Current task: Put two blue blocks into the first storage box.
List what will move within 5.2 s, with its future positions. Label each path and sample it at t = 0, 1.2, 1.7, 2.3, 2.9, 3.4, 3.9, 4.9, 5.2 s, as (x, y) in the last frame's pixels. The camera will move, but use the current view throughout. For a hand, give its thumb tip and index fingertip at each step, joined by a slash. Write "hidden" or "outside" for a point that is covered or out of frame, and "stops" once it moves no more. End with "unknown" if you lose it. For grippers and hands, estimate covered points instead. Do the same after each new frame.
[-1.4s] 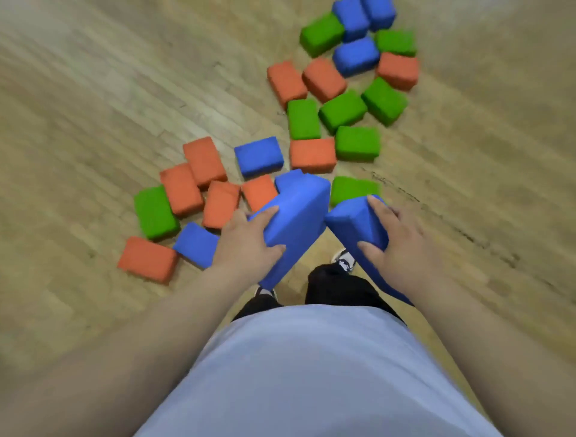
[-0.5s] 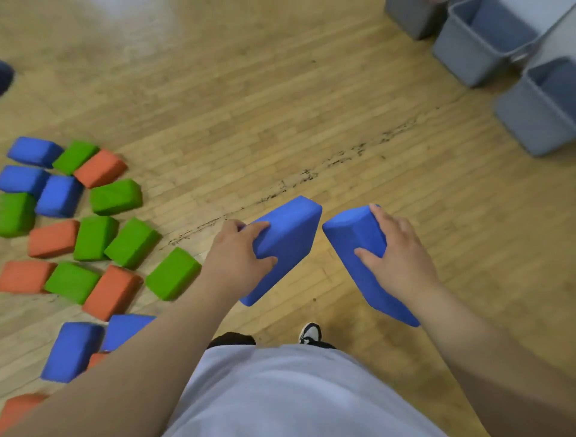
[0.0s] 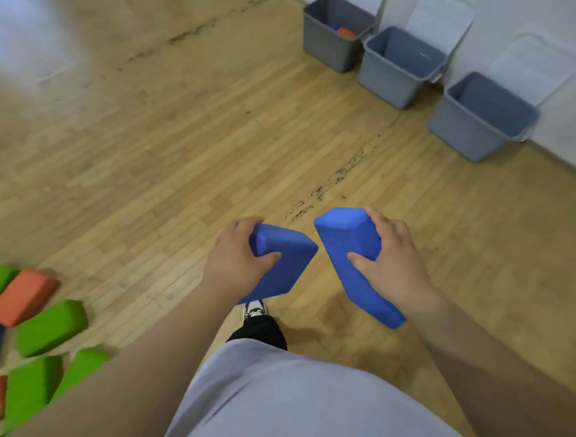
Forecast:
blue foam block: (279, 259) outside outside outside outside (346, 8) (343, 36) (346, 27) (346, 27)
blue foam block: (355, 259) outside outside outside outside (362, 11) (360, 30) (361, 25) (361, 25)
left hand: (276, 250)/(259, 214) outside outside outside outside outside (357, 29)/(362, 26) outside outside
right hand: (353, 251)/(372, 206) outside outside outside outside outside (360, 20)/(372, 19) outside outside

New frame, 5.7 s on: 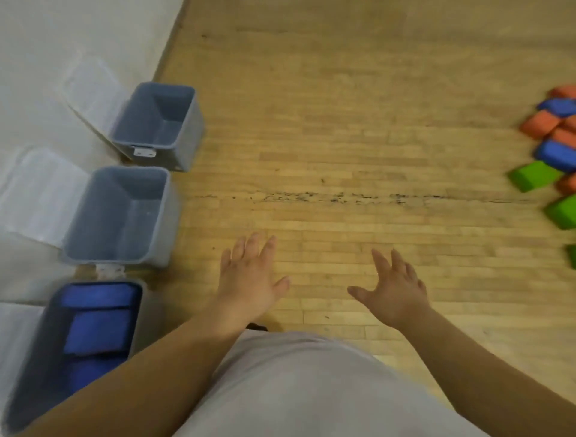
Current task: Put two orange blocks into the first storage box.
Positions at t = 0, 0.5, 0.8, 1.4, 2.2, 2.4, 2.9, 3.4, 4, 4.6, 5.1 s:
orange foam block: (540, 124) (540, 124) (540, 124) (540, 124) (540, 124) (540, 124) (540, 124) (540, 124) (544, 127) (552, 119) outside
orange foam block: (564, 138) (564, 138) (564, 138) (564, 138) (564, 138) (564, 138) (564, 138) (564, 138) (573, 139) (575, 142) outside
left hand: (292, 273)/(272, 232) (337, 187)/(331, 158) (360, 131)/(358, 109) (495, 93)/(492, 75) outside outside outside outside (550, 123)/(553, 116) (556, 111)/(560, 109) outside
right hand: (349, 284)/(377, 247) (387, 209)/(417, 191) (395, 149)/(424, 141) (533, 112)/(562, 108) outside outside outside outside (563, 138)/(562, 131) (566, 138)/(565, 134) outside

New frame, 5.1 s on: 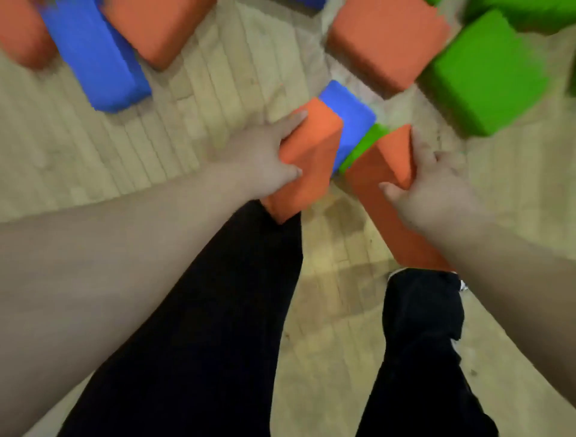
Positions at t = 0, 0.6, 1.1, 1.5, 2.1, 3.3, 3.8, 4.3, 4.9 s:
orange foam block: (306, 158) outside outside outside outside outside outside outside outside
orange foam block: (394, 198) outside hidden hidden outside outside outside outside hidden
left hand: (303, 171)/(302, 108) outside outside unknown
right hand: (385, 184)/(421, 130) outside outside unknown

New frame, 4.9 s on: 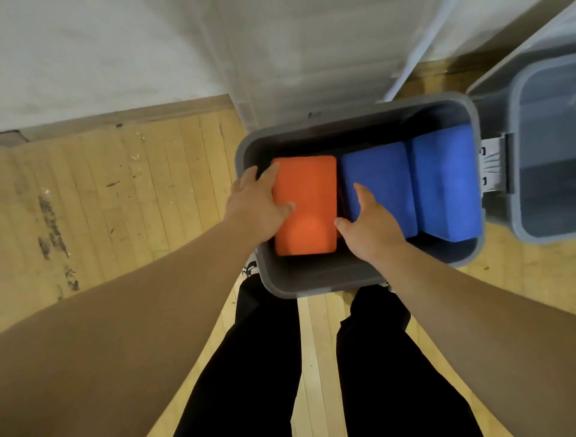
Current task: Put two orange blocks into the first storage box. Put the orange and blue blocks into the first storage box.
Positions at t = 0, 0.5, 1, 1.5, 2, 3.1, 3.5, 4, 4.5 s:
orange foam block: (305, 205) (308, 189) (308, 189) (308, 189) hidden hidden hidden hidden hidden
left hand: (294, 201)/(273, 159) (314, 325)/(299, 222) unknown
right hand: (338, 217)/(359, 179) (400, 336)/(444, 259) outside outside outside outside outside outside outside

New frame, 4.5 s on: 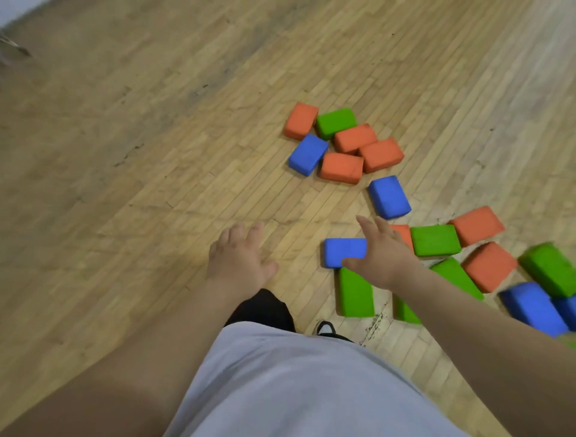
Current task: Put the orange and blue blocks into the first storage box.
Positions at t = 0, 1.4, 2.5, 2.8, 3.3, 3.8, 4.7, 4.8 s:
orange foam block: (301, 120) (301, 120) (302, 120) (303, 118) (325, 66) (301, 40) (116, 233) (123, 268)
blue foam block: (308, 154) (308, 154) (304, 156) (303, 146) (334, 102) (272, 86) (71, 262) (76, 284)
left hand: (278, 259)/(258, 221) (291, 63)/(293, 50) (299, 115)/(307, 104) (302, 113)/(310, 104) (325, 60)/(341, 47) (298, 33)/(329, 33) (104, 225)/(101, 268) (112, 260)/(108, 313)
right hand: (341, 259)/(361, 216) (324, 67)/(338, 64) (303, 139)/(316, 136) (306, 132)/(318, 129) (339, 83)/(362, 86) (273, 56)/(291, 72) (32, 248)/outside (35, 279)/outside

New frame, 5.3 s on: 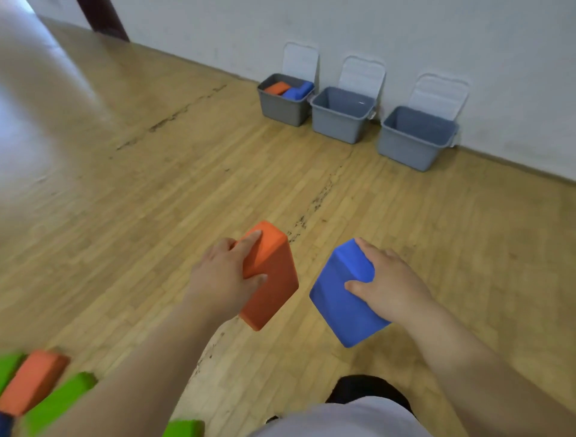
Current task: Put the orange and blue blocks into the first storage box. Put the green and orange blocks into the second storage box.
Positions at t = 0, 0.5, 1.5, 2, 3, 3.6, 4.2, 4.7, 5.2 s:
orange foam block: (269, 275) (282, 155) (249, 47) (250, 24) (268, 26) (279, 80) stops
blue foam block: (347, 293) (334, 169) (280, 70) (276, 35) (285, 39) (296, 86) stops
left hand: (266, 269)/(253, 224) (279, 150)/(269, 126) (247, 45)/(244, 32) (248, 20)/(243, 12) (269, 23)/(274, 20) (284, 76)/(289, 74) (277, 61)/(284, 59) (262, 19)/(274, 19) (225, 31)/(238, 31)
right hand: (348, 279)/(359, 234) (333, 158)/(338, 134) (281, 61)/(290, 50) (276, 28)/(279, 19) (286, 30)/(294, 27) (294, 78)/(298, 76) (285, 66)/(293, 68) (262, 27)/(270, 34) (216, 35)/(219, 44)

